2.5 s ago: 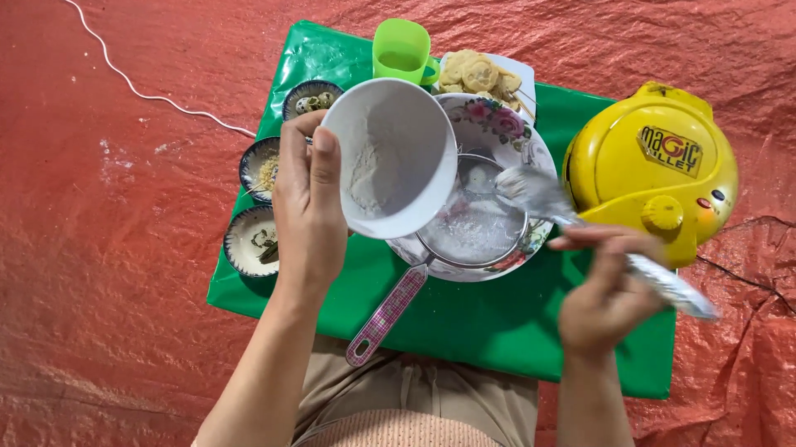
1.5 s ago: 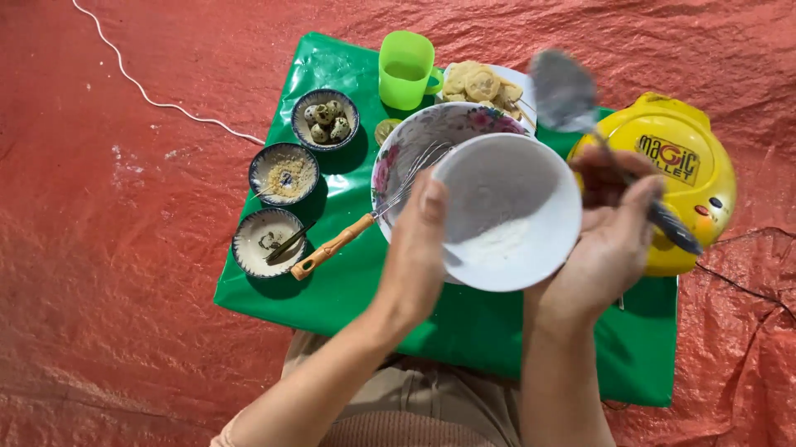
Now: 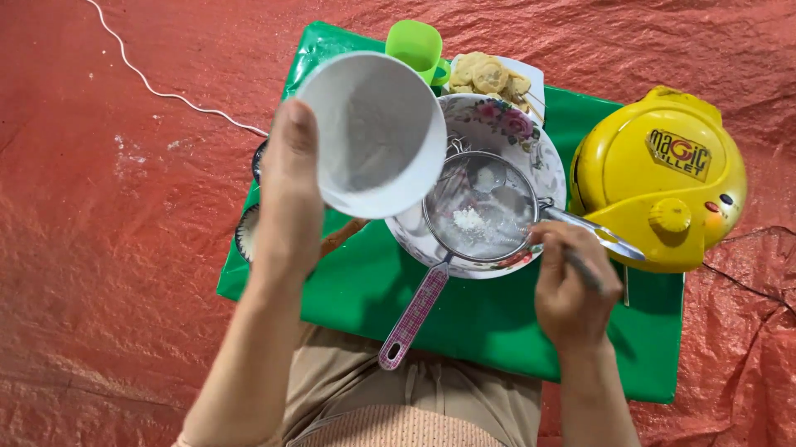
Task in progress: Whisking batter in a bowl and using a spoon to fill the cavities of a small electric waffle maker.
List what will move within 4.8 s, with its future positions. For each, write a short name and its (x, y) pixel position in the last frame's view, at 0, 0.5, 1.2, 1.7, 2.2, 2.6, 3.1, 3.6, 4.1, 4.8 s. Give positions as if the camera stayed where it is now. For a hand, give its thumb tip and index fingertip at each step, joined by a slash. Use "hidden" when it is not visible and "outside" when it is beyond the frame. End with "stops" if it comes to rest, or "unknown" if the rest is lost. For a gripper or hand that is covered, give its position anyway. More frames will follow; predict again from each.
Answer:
white flour bowl: (369, 134) (281, 21) (327, 42) (330, 34) stops
metal spoon: (566, 252) (587, 227) (598, 243) (575, 232) (528, 220) (507, 225) (538, 235) (558, 244) (583, 254) (586, 255)
wire whisk with wooden handle: (377, 216) (377, 216) (377, 216) (377, 216) (377, 216) (353, 233) (347, 263) (303, 269) (381, 128) (394, 144)
left hand: (294, 112)/(329, 84) outside/(263, 8) (297, 21)/(303, 45) (345, 248)/(339, 239) (410, 267)/(389, 256) (354, 231)/(309, 202) (350, 289)/(328, 258) (305, 304)/(292, 283) (357, 150)/(362, 125) (374, 151)/(377, 132)
right hand: (550, 229)/(530, 244) (606, 225)/(585, 221) (624, 244)/(599, 240) (606, 239)/(569, 233) (547, 227)/(539, 223) (523, 228)/(515, 225) (558, 249)/(557, 240) (584, 254)/(580, 250) (616, 271)/(615, 263) (617, 269)/(613, 262)

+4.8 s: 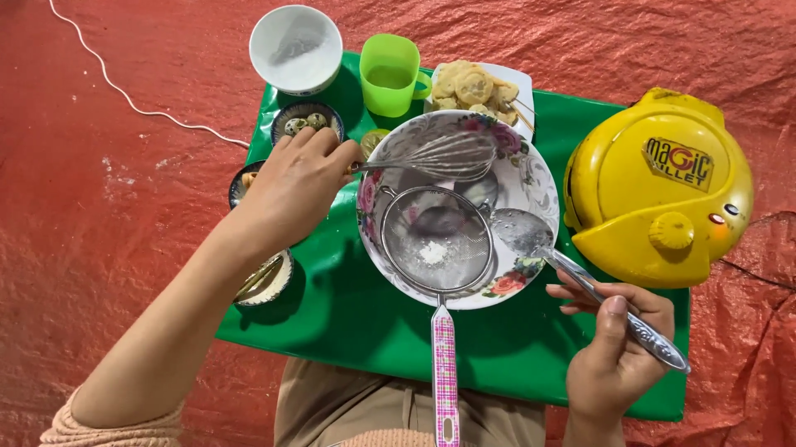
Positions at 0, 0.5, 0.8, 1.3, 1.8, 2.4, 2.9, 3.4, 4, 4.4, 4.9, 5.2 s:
metal spoon: (581, 282) (580, 283) (578, 281) (581, 285) (643, 292) (521, 299) (553, 276) (594, 218) (543, 259) (525, 257) (512, 275) (524, 285)
mesh strainer with pink plaid handle: (439, 268) (439, 268) (439, 268) (423, 267) (436, 254) (440, 249) (434, 243) (430, 244) (447, 250) stops
steel ladle with slotted handle: (481, 196) (481, 196) (481, 196) (481, 196) (481, 196) (481, 196) (481, 196) (541, 220) (552, 220) stops
left hand: (348, 176)/(349, 156) (372, 160)/(374, 128) (416, 356)/(416, 355) (411, 386)/(419, 367) (399, 362)/(419, 350) (400, 345)/(423, 337) (403, 342)/(419, 329) (403, 334)/(417, 326) (417, 354)/(423, 329) (423, 359)/(424, 327) stops
right hand: (615, 299)/(611, 290) (610, 299)/(607, 288) (616, 301)/(606, 290) (619, 306)/(622, 297) (712, 340)/(703, 323) (535, 332)/(536, 324) (604, 320)/(591, 300) (674, 244)/(644, 231) (595, 271)/(567, 266) (591, 273)/(567, 267) (555, 310)/(549, 298) (565, 327)/(556, 310)

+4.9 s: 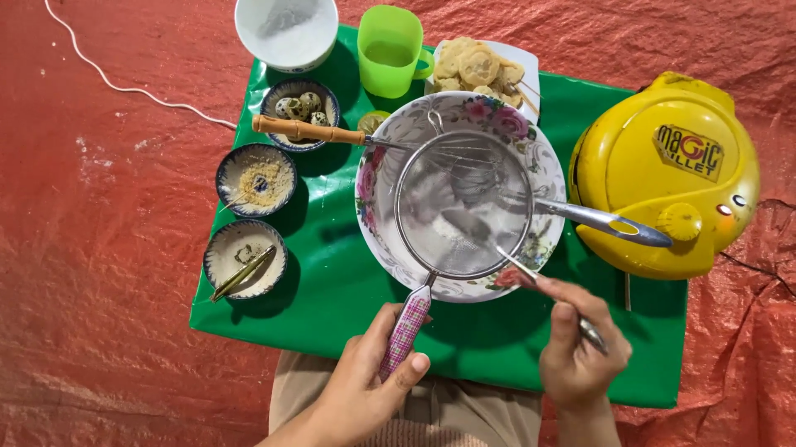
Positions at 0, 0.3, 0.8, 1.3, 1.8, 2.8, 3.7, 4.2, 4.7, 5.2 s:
metal spoon: (516, 266) (530, 276) (537, 282) (554, 287) (561, 279) (529, 272) (520, 275) (595, 293) (542, 268) (531, 267)
mesh strainer with pink plaid handle: (448, 240) (449, 244) (448, 245) (453, 249) (445, 246) (434, 239) (449, 248) (425, 231) (449, 251) (453, 251)
left hand: (426, 357)/(425, 317) (422, 355)/(427, 323) (421, 357)/(426, 324) (421, 359)/(427, 326) (414, 354)/(422, 322) (406, 356)/(418, 319) (414, 362)/(428, 328) (395, 343)/(411, 308) (421, 365)/(425, 328) (424, 365)/(428, 328)
right hand: (561, 302)/(554, 289) (573, 320)/(563, 303) (576, 329)/(565, 308) (600, 336)/(588, 316) (615, 334)/(597, 316) (582, 299)/(563, 291) (567, 290)/(551, 285) (646, 319)/(637, 311) (575, 292)/(579, 286) (569, 289)/(570, 285)

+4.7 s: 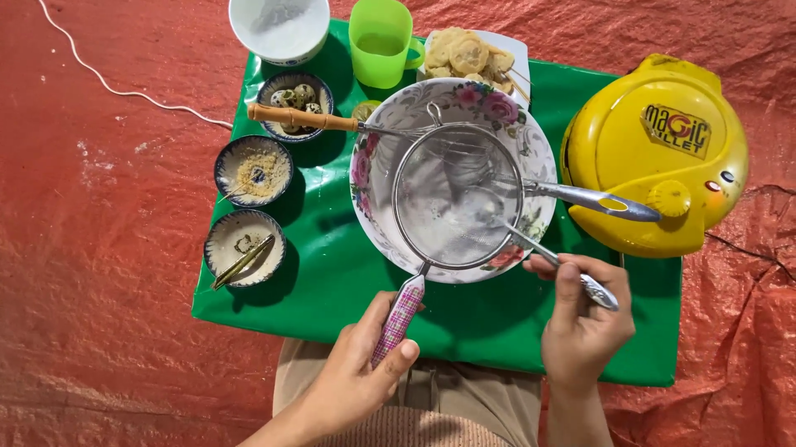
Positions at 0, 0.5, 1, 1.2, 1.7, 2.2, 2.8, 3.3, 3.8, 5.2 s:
metal spoon: (532, 245) (522, 245) (546, 250) (516, 252) (534, 255) (522, 239) (555, 253) (525, 259) (551, 255) (540, 244)
mesh strainer with pink plaid handle: (442, 231) (445, 231) (444, 229) (443, 226) (439, 227) (441, 228) (450, 235) (457, 240) (452, 231) (448, 232)
left hand: (416, 340)/(421, 309) (419, 341)/(423, 308) (418, 340)/(422, 307) (416, 335)/(423, 303) (397, 324)/(423, 305) (411, 341)/(423, 308) (419, 348)/(428, 310) (440, 363)/(430, 309) (419, 341)/(429, 308) (418, 345)/(424, 309)
right hand: (564, 266)/(569, 260) (559, 264)/(561, 261) (587, 280)/(585, 273) (557, 291)/(544, 274) (564, 309)/(555, 286) (555, 282)/(548, 265) (604, 299)/(590, 284) (581, 276)/(559, 273) (592, 308)/(587, 296) (584, 270)/(577, 263)

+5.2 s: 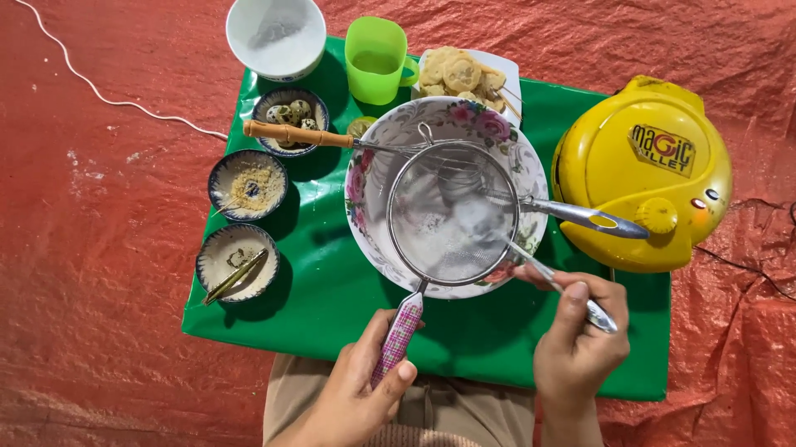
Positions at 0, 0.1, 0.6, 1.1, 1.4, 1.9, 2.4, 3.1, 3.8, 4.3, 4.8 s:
metal spoon: (529, 260) (522, 261) (544, 261) (505, 267) (510, 278) (490, 262) (518, 268) (521, 253) (484, 259) (508, 260) (508, 264)
mesh strainer with pink plaid handle: (439, 247) (436, 244) (433, 245) (430, 244) (431, 245) (429, 244) (432, 247) (431, 253) (422, 238) (428, 245) (430, 246)
left hand: (411, 361)/(417, 324) (412, 360)/(416, 320) (409, 361)/(414, 320) (394, 348)/(416, 320) (391, 349)/(415, 321) (395, 349)/(416, 320) (396, 352)/(417, 322) (405, 362)/(412, 330) (388, 345)/(407, 314) (395, 354)/(413, 321) (395, 355)/(415, 322)
right hand: (572, 285)/(565, 278) (566, 284)/(554, 280) (578, 323)/(578, 305) (527, 304)/(522, 292) (548, 328)/(545, 315) (517, 306)/(513, 297) (569, 293)/(558, 290) (569, 275)/(559, 272) (501, 298)/(497, 283) (564, 275)/(554, 272) (552, 279)/(540, 277)

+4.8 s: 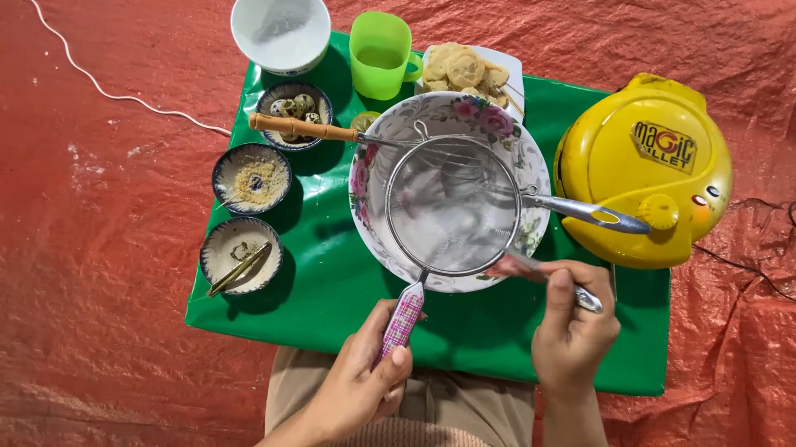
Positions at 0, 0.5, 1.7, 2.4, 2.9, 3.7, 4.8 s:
metal spoon: (516, 258) (525, 256) (516, 249) (599, 271) (544, 253) (522, 258) (522, 261)
mesh strainer with pink plaid handle: (439, 240) (439, 240) (428, 227) (430, 230) (435, 239) (446, 248) (439, 253)
left hand: (404, 345)/(422, 315) (403, 339)/(423, 314) (381, 323)/(411, 300) (386, 337)/(414, 308) (394, 344)/(420, 317) (415, 371)/(422, 325) (404, 356)/(422, 324)
right hand: (560, 273)/(547, 272) (584, 278)/(566, 276) (556, 296)/(543, 276) (645, 368)/(644, 341) (593, 290)/(578, 277) (578, 277)/(560, 275) (571, 282)/(556, 280)

